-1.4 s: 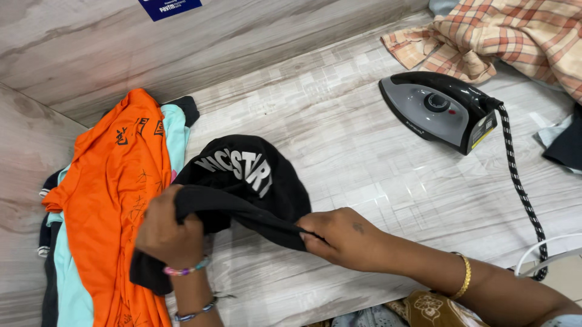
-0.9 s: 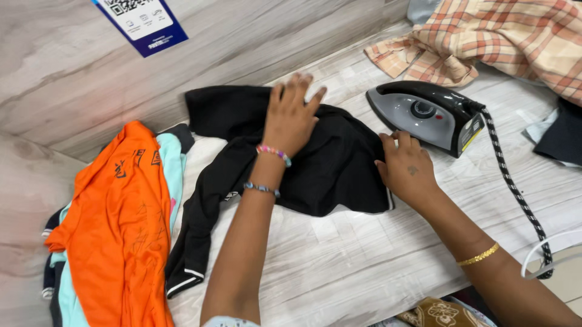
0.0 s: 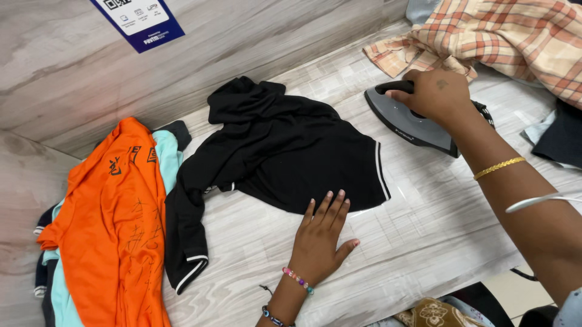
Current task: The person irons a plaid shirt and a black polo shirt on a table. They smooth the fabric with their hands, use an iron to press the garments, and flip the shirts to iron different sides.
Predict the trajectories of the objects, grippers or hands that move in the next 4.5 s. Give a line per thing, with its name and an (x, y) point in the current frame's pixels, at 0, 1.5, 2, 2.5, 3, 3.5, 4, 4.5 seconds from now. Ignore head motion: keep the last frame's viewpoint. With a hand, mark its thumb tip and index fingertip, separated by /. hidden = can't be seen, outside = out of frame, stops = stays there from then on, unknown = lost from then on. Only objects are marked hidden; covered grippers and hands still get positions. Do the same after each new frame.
black polo shirt: (286, 153) (286, 153) (286, 153) (286, 153) (286, 153) (302, 176) (322, 182) (332, 183)
black and grey electric iron: (420, 118) (341, 205) (348, 226) (343, 217) (392, 202) (455, 153) stops
left hand: (361, 238)/(346, 199) (315, 254)/(291, 220) (307, 250)/(288, 221) (308, 250)/(291, 223) (311, 255)/(295, 231) (338, 254)/(342, 239) (214, 202)/(218, 183) (360, 292)/(355, 240)
right hand: (391, 93)/(414, 80) (327, 193)/(322, 164) (344, 218)/(332, 190) (339, 201)/(335, 174) (381, 186)/(380, 161) (362, 213)/(350, 186) (373, 256)/(363, 249) (374, 241)/(374, 229)

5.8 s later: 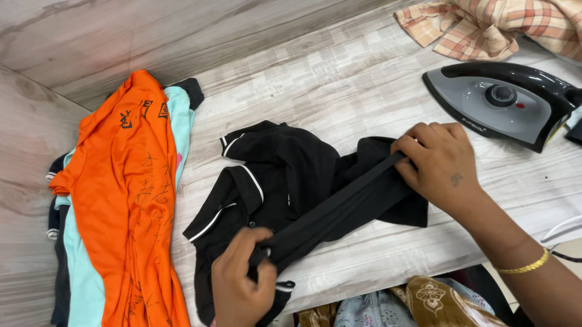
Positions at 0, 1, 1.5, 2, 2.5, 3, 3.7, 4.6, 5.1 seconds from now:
black polo shirt: (305, 195) (309, 102) (325, 149) (309, 125) (331, 141) (333, 145) (319, 147) (322, 159) (337, 129)
left hand: (261, 262)/(265, 239) (266, 234)/(256, 197) (277, 187)/(245, 163) (277, 198)/(251, 168) (300, 244)/(287, 218) (292, 258)/(289, 254) (310, 242)/(296, 225) (259, 254)/(261, 239) (274, 191)/(255, 167)
right hand: (399, 161)/(397, 155) (408, 138)/(408, 125) (372, 151)/(368, 117) (385, 143)/(386, 108) (460, 166)/(465, 141) (501, 148)/(508, 132) (429, 164)/(426, 145) (430, 156)/(429, 138) (397, 112)/(401, 85)

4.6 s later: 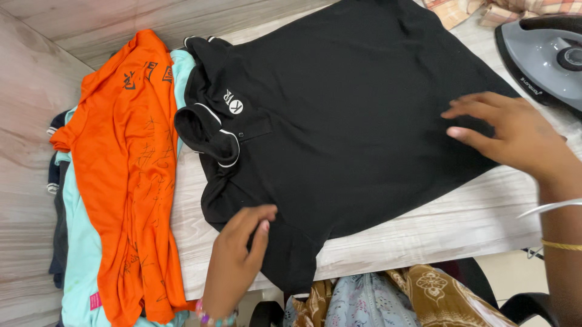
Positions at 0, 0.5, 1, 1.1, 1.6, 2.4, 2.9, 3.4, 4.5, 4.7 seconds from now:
black polo shirt: (341, 132) (359, 103) (374, 97) (370, 98) (367, 107) (367, 128) (349, 128) (346, 150) (348, 121) (352, 124)
left hand: (269, 227)/(271, 213) (286, 166)/(267, 140) (282, 197)/(277, 186) (272, 201)/(270, 198) (267, 179)/(265, 176) (293, 277)/(286, 267) (274, 177)/(242, 157) (246, 114)/(224, 94) (276, 92)/(253, 69) (303, 115)/(278, 86)
right hand: (454, 137)/(454, 119) (421, 90)/(427, 61) (336, 182)/(325, 147) (337, 182)/(329, 146) (322, 224)/(320, 177) (333, 248)/(303, 248) (355, 161)/(351, 116) (356, 63)/(352, 40) (412, 33)/(423, 6) (400, 69)/(405, 37)

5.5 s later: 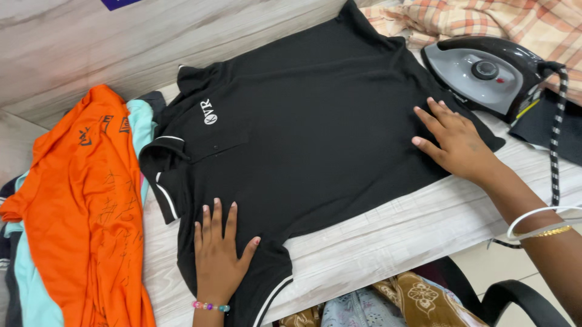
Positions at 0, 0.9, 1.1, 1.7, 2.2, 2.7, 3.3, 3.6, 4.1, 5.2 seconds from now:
black polo shirt: (309, 145) (313, 142) (313, 142) (313, 142) (313, 142) (313, 142) (305, 135) (305, 138) (293, 166) (293, 166)
black and grey electric iron: (484, 76) (476, 104) (422, 167) (437, 142) (331, 198) (263, 216) (242, 209) (243, 209) (255, 204) (250, 139)
left hand: (258, 236)/(232, 203) (379, 263)/(358, 212) (385, 263)/(366, 214) (327, 269)/(315, 248) (300, 271)/(284, 252) (278, 276)/(250, 257) (170, 228)/(170, 239) (169, 226)/(147, 228) (232, 259)/(193, 248) (208, 191)/(169, 187)
right hand: (415, 145)/(416, 112) (466, 79)/(482, 55) (407, 155)/(410, 127) (417, 124)/(427, 100) (319, 203)/(307, 178) (246, 222)/(237, 194) (222, 215)/(215, 191) (220, 213)/(215, 188) (229, 203)/(228, 178) (220, 129)/(230, 113)

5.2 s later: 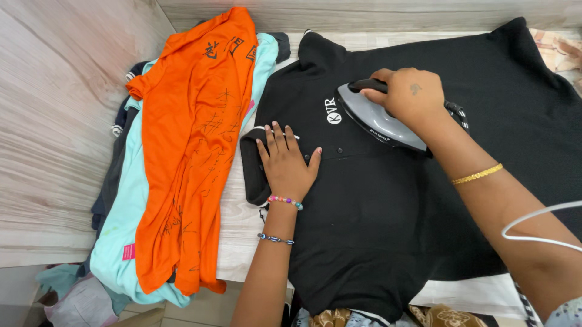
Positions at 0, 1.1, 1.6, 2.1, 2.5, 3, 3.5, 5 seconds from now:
black and grey electric iron: (384, 116) (348, 116) (412, 83) (443, 82) (446, 90) (463, 97) (507, 118) (518, 140)
left hand: (318, 148)/(285, 126) (294, 111)/(277, 93) (304, 114)/(278, 95) (301, 111)/(277, 91) (358, 106)/(352, 79) (360, 108)/(343, 81) (363, 116)/(347, 88) (370, 88)/(359, 55)
right hand: (362, 94)/(376, 83) (322, 97)/(332, 77) (392, 59)/(404, 49) (426, 57)/(442, 43) (418, 66)/(434, 45) (445, 75)/(460, 58) (492, 90)/(511, 75) (497, 112)/(517, 92)

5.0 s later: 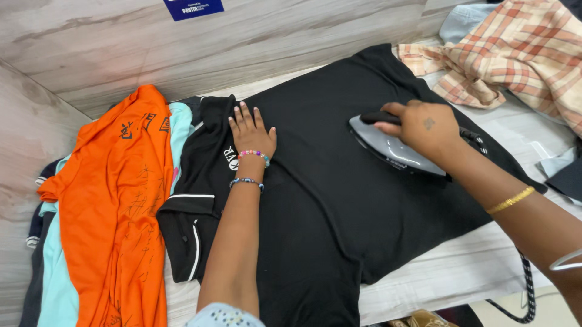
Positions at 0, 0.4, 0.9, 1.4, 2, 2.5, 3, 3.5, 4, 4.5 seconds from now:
black and grey electric iron: (400, 145) (408, 170) (377, 131) (400, 99) (407, 112) (423, 119) (449, 153) (473, 165) (477, 169) (485, 185)
left hand: (277, 128)/(257, 104) (291, 202)/(262, 172) (318, 136)/(290, 114) (320, 143)/(292, 122) (318, 143)/(290, 122) stops
right hand: (375, 127)/(386, 107) (383, 159)/(385, 134) (361, 110)/(356, 91) (386, 78)/(386, 61) (393, 94)/(389, 75) (407, 92)/(409, 74) (433, 132)/(431, 112) (462, 143)/(462, 122) (465, 148)/(463, 126) (468, 169)/(459, 144)

